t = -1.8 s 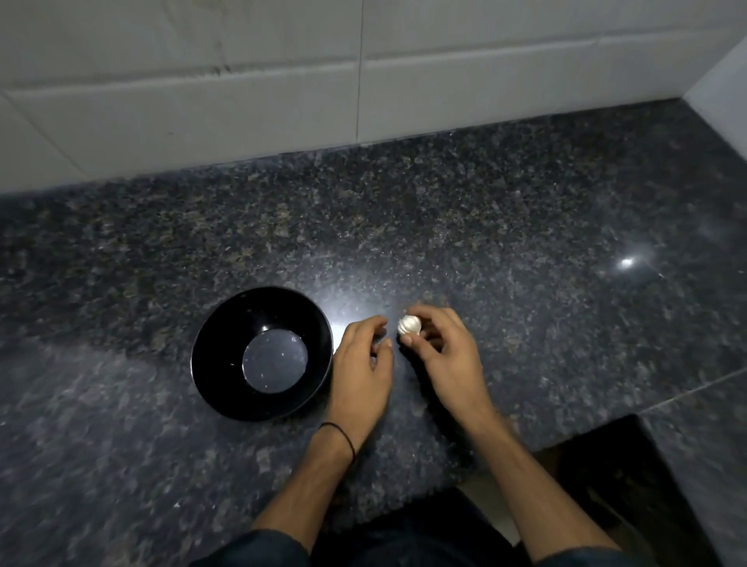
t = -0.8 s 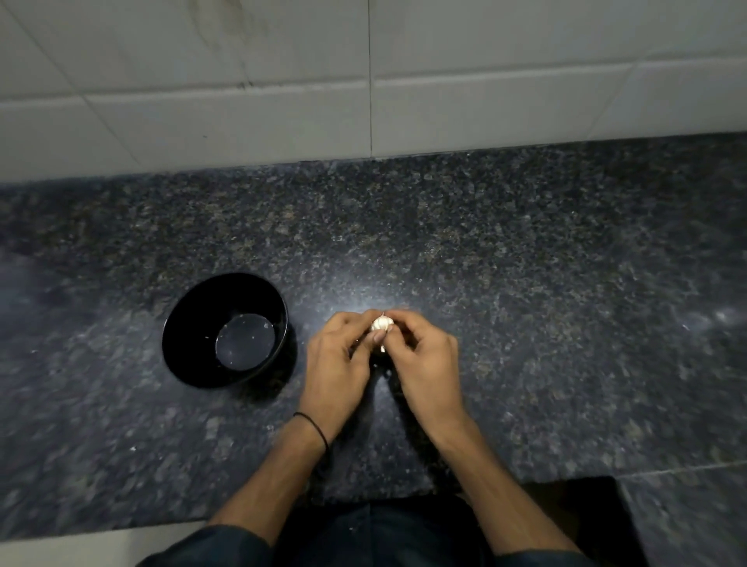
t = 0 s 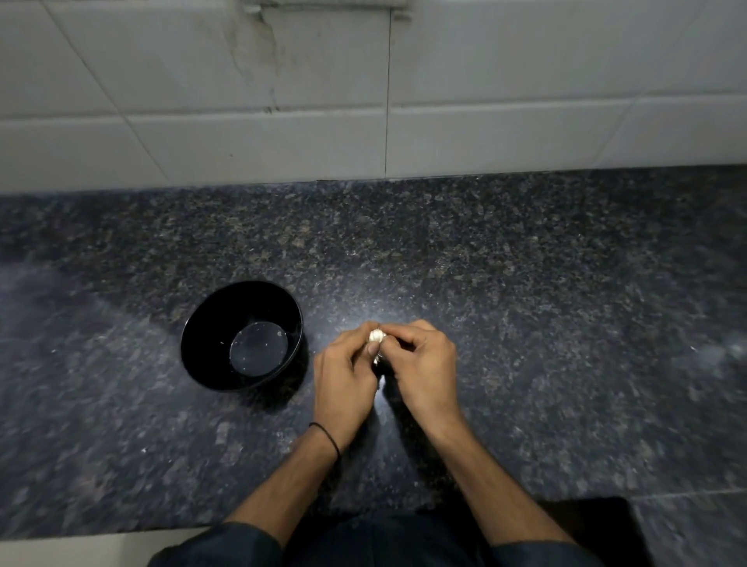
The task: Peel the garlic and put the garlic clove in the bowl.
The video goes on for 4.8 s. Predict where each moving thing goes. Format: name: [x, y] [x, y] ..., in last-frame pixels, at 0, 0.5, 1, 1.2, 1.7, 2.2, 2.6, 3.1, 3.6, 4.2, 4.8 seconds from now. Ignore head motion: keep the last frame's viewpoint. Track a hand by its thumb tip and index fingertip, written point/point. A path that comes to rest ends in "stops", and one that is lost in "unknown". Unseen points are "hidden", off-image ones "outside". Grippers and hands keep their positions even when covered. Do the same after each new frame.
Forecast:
white garlic bulb: [376, 338] [368, 335] [372, 327] [380, 318] [375, 326] stops
small garlic clove: hidden hidden hidden hidden [400, 315] [406, 326] [408, 333] [408, 339] [403, 344] [408, 348] [401, 344]
left hand: [372, 342]/[385, 329] [372, 342]/[371, 320] [377, 335]/[375, 314] [384, 327]/[380, 304] [378, 335]/[378, 307] [376, 341]/[373, 306] [400, 334]/[406, 339] [404, 335]/[408, 350] [389, 328]/[403, 351] [401, 331]/[395, 347] [392, 337]/[392, 334]
right hand: [378, 337]/[372, 324] [381, 336]/[371, 324] [385, 318]/[377, 321] [399, 303]/[386, 306] [407, 306]/[395, 319] [411, 324]/[403, 318] [410, 333]/[409, 326] [418, 336]/[413, 344] [415, 338]/[411, 348] [408, 344]/[402, 351] [410, 344]/[401, 350]

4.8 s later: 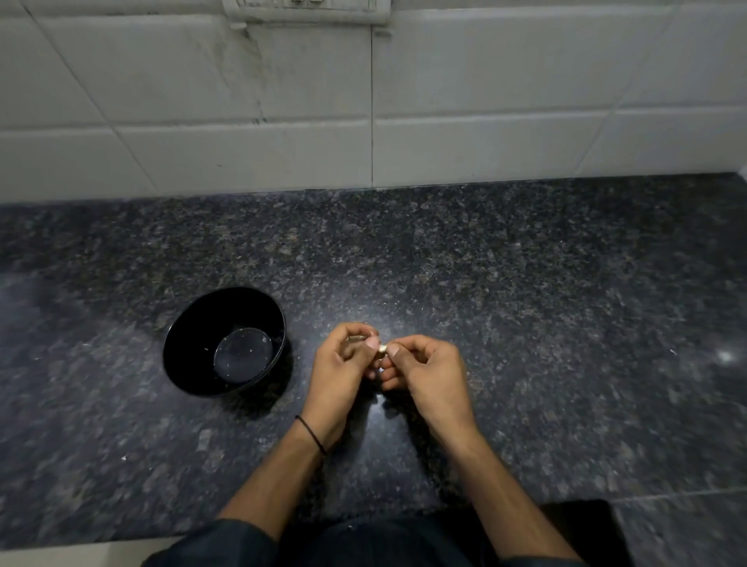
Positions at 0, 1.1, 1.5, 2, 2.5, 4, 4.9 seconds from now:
left hand: [374, 341]/[375, 339] [377, 349]/[382, 339] [378, 347]/[385, 337] [376, 346]/[388, 335] [376, 346]/[385, 335] [380, 353]/[391, 344] [375, 357]/[391, 353]
right hand: [392, 348]/[383, 354] [390, 351]/[389, 354] [396, 343]/[390, 340] [392, 340]/[381, 346] [394, 340]/[387, 348] stops

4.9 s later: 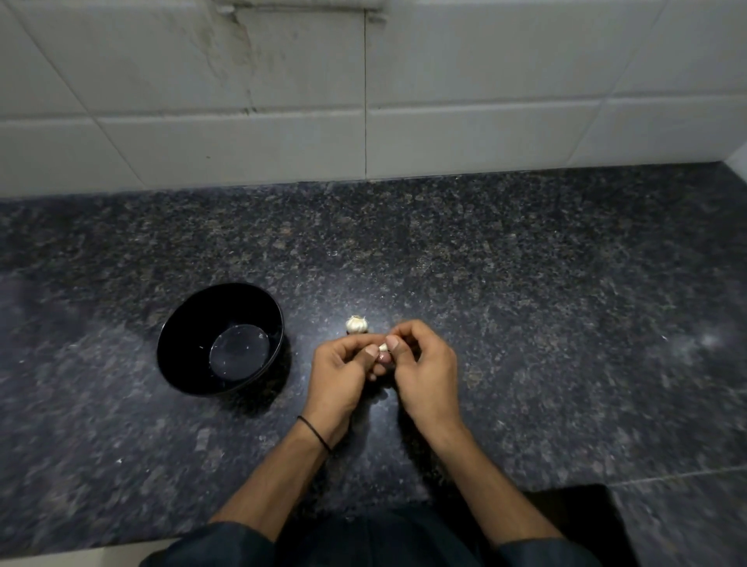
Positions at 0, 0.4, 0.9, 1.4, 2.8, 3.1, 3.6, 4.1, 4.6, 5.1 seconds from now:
left hand: [375, 351]/[391, 346] [370, 351]/[387, 327] [386, 341]/[394, 345] [384, 348]/[392, 343] [382, 346]/[392, 342] [376, 345]/[386, 346] [376, 349]/[386, 349] [379, 351]/[385, 357] [374, 347]/[380, 362] [381, 353]/[389, 347]
right hand: [394, 338]/[390, 340] [398, 339]/[396, 348] [401, 338]/[398, 343] [400, 342]/[394, 352] [403, 342]/[401, 357] [401, 353]/[399, 360] [399, 346]/[395, 351] [398, 348]/[394, 354] [399, 347]/[397, 352] [407, 339]/[399, 352]

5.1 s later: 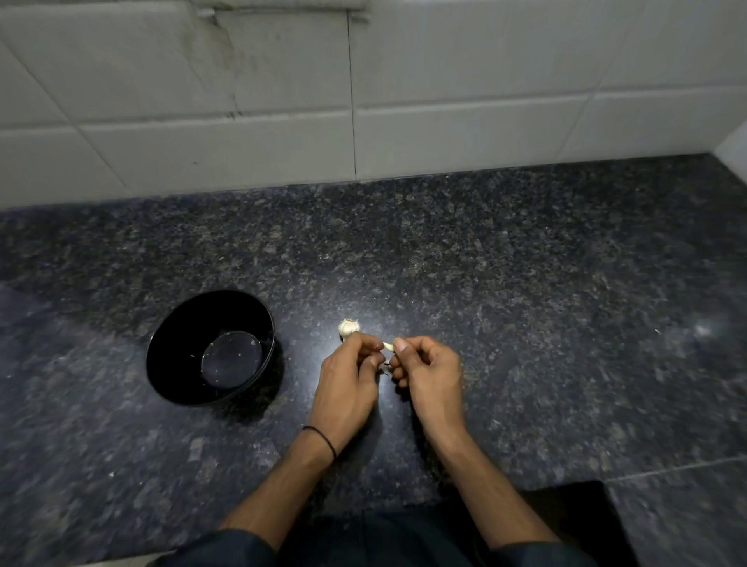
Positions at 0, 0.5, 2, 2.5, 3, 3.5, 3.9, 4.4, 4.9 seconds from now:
left hand: [374, 356]/[382, 350] [380, 356]/[386, 355] [383, 351]/[380, 341] [379, 353]/[385, 354] [378, 355]/[383, 344] [376, 347]/[385, 341] [374, 347]/[383, 340] [374, 346]/[379, 339] [378, 348]/[386, 333]

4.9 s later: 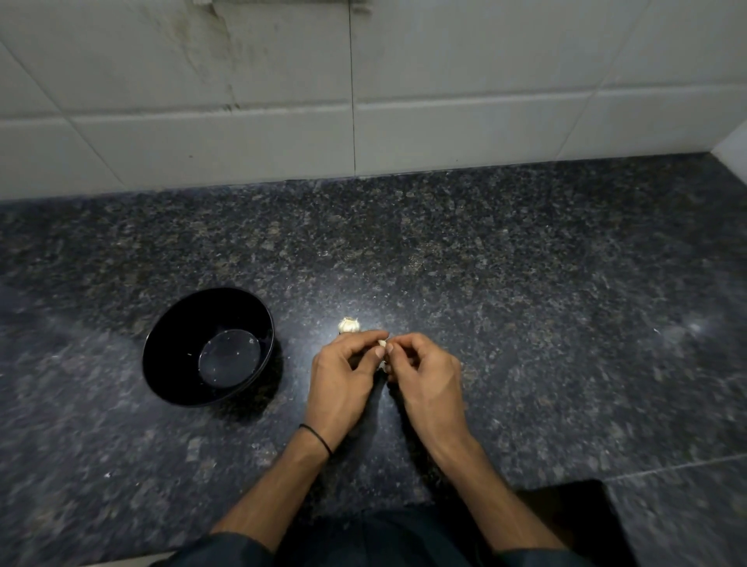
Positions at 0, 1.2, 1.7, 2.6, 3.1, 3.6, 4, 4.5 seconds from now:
small garlic clove: [383, 344] [379, 345] [368, 347] [315, 370] stops
papery garlic skin scraps: [382, 368] [382, 368] [382, 368] [382, 368] [385, 369] [389, 369] [391, 370] [398, 376]
left hand: [379, 347]/[386, 332] [377, 351]/[381, 331] [368, 352]/[374, 342] [316, 374]/[314, 369] [307, 396]/[308, 374] [310, 406]/[310, 380] [329, 392]/[336, 376] [333, 407]/[342, 400]
right hand: [394, 345]/[386, 345] [398, 343]/[391, 353] [393, 348]/[395, 356] [386, 362]/[368, 347] [380, 406]/[370, 396] [381, 395]/[370, 387] [395, 374]/[391, 363] [406, 383]/[394, 373]

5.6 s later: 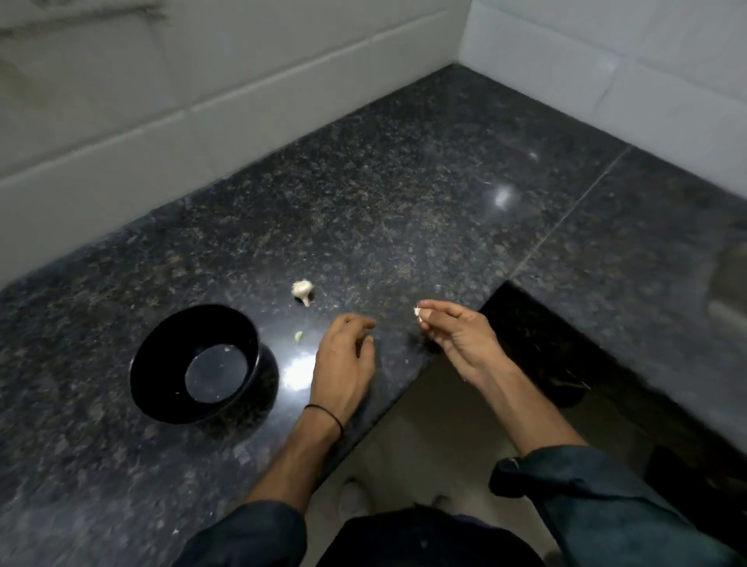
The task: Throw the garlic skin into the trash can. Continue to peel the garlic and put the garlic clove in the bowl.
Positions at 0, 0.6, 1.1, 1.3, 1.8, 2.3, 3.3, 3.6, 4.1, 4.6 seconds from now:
papery garlic skin scraps: [418, 312] outside outside outside hidden hidden hidden hidden hidden hidden
left hand: [366, 336]/[376, 327] [741, 556]/outside outside outside outside outside [501, 424]/[512, 410] [380, 355]/[392, 341] [306, 338]/[300, 324] [295, 330]/[295, 324]
right hand: [420, 315]/[420, 305] outside outside outside outside outside [573, 420]/[569, 413] [455, 328]/[451, 320] [350, 289]/[342, 286] [315, 297]/[305, 274]

